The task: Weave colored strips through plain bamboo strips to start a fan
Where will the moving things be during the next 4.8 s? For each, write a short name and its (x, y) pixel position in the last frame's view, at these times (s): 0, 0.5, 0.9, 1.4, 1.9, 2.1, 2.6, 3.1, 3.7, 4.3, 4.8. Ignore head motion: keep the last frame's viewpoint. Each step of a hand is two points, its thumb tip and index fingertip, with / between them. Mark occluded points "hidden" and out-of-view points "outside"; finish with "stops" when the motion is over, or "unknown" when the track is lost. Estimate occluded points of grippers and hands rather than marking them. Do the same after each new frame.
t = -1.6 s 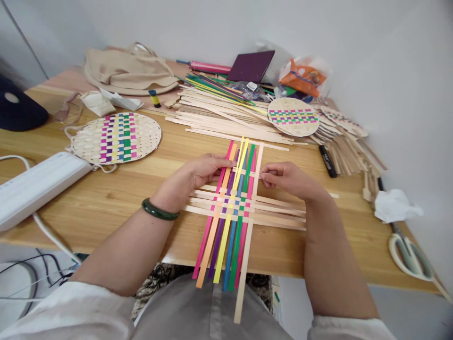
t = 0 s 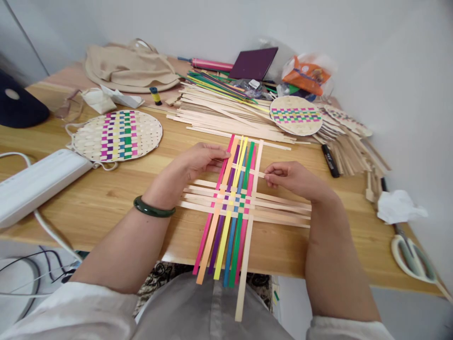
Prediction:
woven mat of colored and plain bamboo strips: (232, 202) (233, 203) (233, 200) (236, 198) (236, 197) (235, 196) (229, 185) stops
plain bamboo strip: (290, 182) (281, 183) (286, 178) (292, 178) (264, 177) (255, 176) (243, 165) (242, 168) (238, 174) (241, 175) (241, 175)
left hand: (236, 157)/(233, 156) (235, 155)/(236, 156) (229, 152)/(230, 151) (255, 219)/(238, 181) unknown
right hand: (263, 178)/(269, 183) (258, 176)/(263, 182) (269, 175)/(271, 181) (282, 177)/(277, 179) (275, 179)/(269, 179) (269, 177)/(261, 179) (257, 162)/(253, 161) (247, 172)/(245, 170) (248, 172)/(241, 163) (243, 166)/(237, 163) (254, 163)/(252, 165)

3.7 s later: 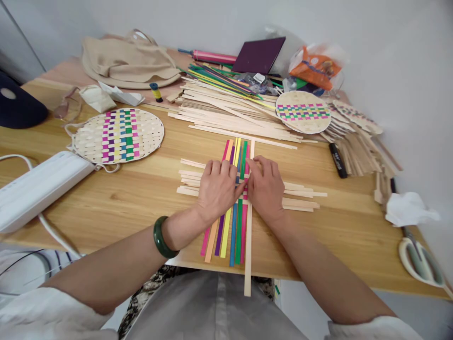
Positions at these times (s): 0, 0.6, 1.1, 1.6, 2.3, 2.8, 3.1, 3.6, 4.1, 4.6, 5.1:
left hand: (243, 181)/(231, 173) (242, 182)/(232, 174) (240, 182)/(231, 174) (235, 177)/(228, 172) (233, 174)/(231, 174) (220, 160)/(225, 166) (232, 176)/(230, 173) (236, 184)/(234, 179) (235, 184)/(235, 179) (235, 184)/(235, 179) (222, 181)/(221, 176)
right hand: (253, 174)/(245, 164) (247, 167)/(241, 163) (259, 164)/(257, 166) (255, 170)/(255, 175) (252, 169)/(254, 176) (257, 169)/(256, 176) (249, 175)/(249, 176) (250, 185)/(244, 178) stops

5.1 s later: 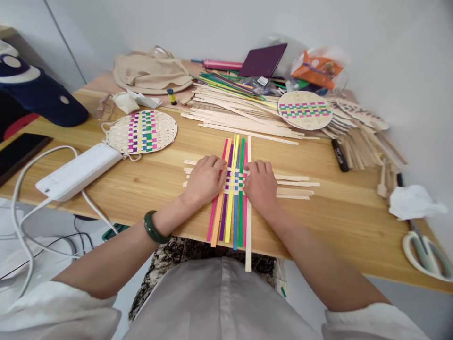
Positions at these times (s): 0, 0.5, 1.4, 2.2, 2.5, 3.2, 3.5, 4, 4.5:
plain bamboo strip: (243, 172) (244, 172) (244, 173) (244, 173) (244, 173) (242, 174) (242, 177) (240, 182) (253, 201)
left hand: (225, 170)/(225, 167) (232, 172)/(228, 169) (228, 172)/(229, 171) (235, 210)/(240, 193) (253, 237)/(254, 208) (253, 239)/(257, 215) (249, 243)/(254, 220) (241, 261)/(247, 233) (198, 203)/(216, 191)
right hand: (250, 175)/(244, 171) (247, 175)/(243, 171) (251, 176)/(244, 172) (273, 165)/(262, 165) (270, 166)/(261, 165) (269, 167)/(260, 165) (273, 165)/(266, 163) (243, 182)/(224, 174) (257, 184)/(251, 174)

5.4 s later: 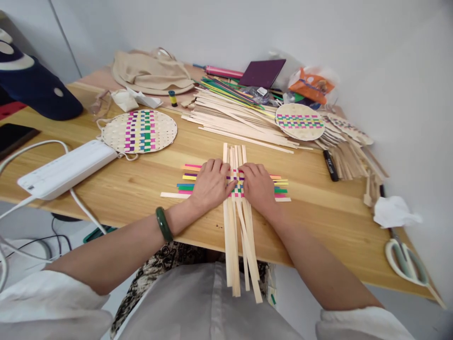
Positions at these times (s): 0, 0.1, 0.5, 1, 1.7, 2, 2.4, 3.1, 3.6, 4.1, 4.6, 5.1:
woven mat of colored and plain bamboo strips: (236, 184) (236, 184) (237, 185) (237, 185) (236, 178) (234, 177) (232, 176) (231, 175) stops
plain bamboo strip: (248, 203) (247, 204) (249, 204) (248, 205) (243, 201) (243, 199) (241, 195) (240, 193) stops
plain bamboo strip: hidden hidden hidden hidden hidden (249, 138) (244, 137) (239, 151) (245, 156) (245, 157) (252, 159) (277, 168)
left hand: (234, 181)/(228, 171) (235, 181)/(228, 171) (235, 179)/(230, 171) (235, 179)/(229, 171) (239, 178)/(236, 156) (233, 159)/(234, 151) (213, 138)/(223, 145) (224, 142)/(231, 146) (229, 145)/(233, 147) (224, 144)/(230, 151) (226, 142)/(233, 148) (229, 139)/(232, 145)
right hand: (246, 178)/(237, 169) (246, 178)/(237, 169) (245, 177)/(235, 166) (255, 177)/(244, 164) (267, 153)/(262, 150) (264, 144)/(261, 145) (267, 141)/(265, 142) (255, 160)/(253, 156) (260, 161)/(254, 158) (256, 162)/(254, 155) (259, 162)/(255, 154) (261, 161)/(260, 161)

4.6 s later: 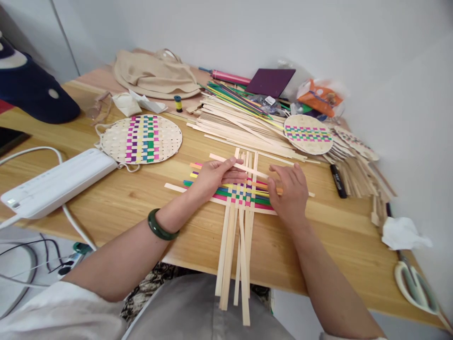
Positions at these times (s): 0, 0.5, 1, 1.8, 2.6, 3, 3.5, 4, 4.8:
woven mat of colored and plain bamboo strips: (241, 193) (242, 192) (242, 193) (241, 194) (240, 198) (240, 201) stops
plain bamboo strip: (251, 212) (252, 213) (252, 213) (251, 214) (251, 220) (251, 223) (253, 222) stops
plain bamboo strip: (263, 176) (289, 186) (289, 187) (281, 185) (278, 186) (277, 188) (301, 189) (308, 194) (333, 190)
left hand: (237, 157)/(244, 163) (243, 158)/(244, 162) (229, 150)/(237, 157) (234, 177)/(237, 167) unknown
right hand: (270, 179)/(267, 171) (272, 178)/(270, 177) (275, 178)/(271, 177) (270, 182)/(267, 181) (269, 182)/(264, 180) (268, 183)/(263, 180) (281, 178)/(273, 174) (277, 179)/(272, 178) (292, 180)/(288, 182)

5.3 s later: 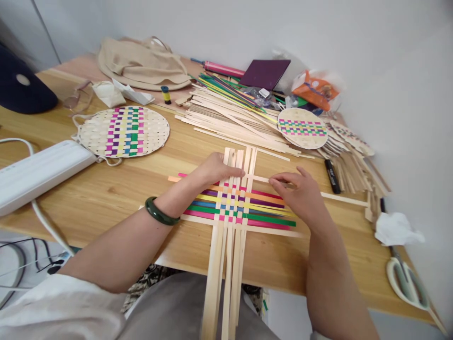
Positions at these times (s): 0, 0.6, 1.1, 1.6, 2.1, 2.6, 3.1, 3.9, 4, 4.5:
plain bamboo strip: (309, 192) (309, 208) (294, 187) (293, 186) (293, 186) (293, 186) (293, 187) (300, 199) (304, 202) (289, 199)
right hand: (270, 178)/(269, 185) (259, 184)/(259, 191) (261, 182)/(261, 190) (260, 182)/(261, 190) (261, 181)/(264, 190) (262, 181)/(262, 188) (261, 184)/(258, 189) (263, 185)/(263, 193) (261, 184)/(263, 194) (258, 185)/(259, 193)

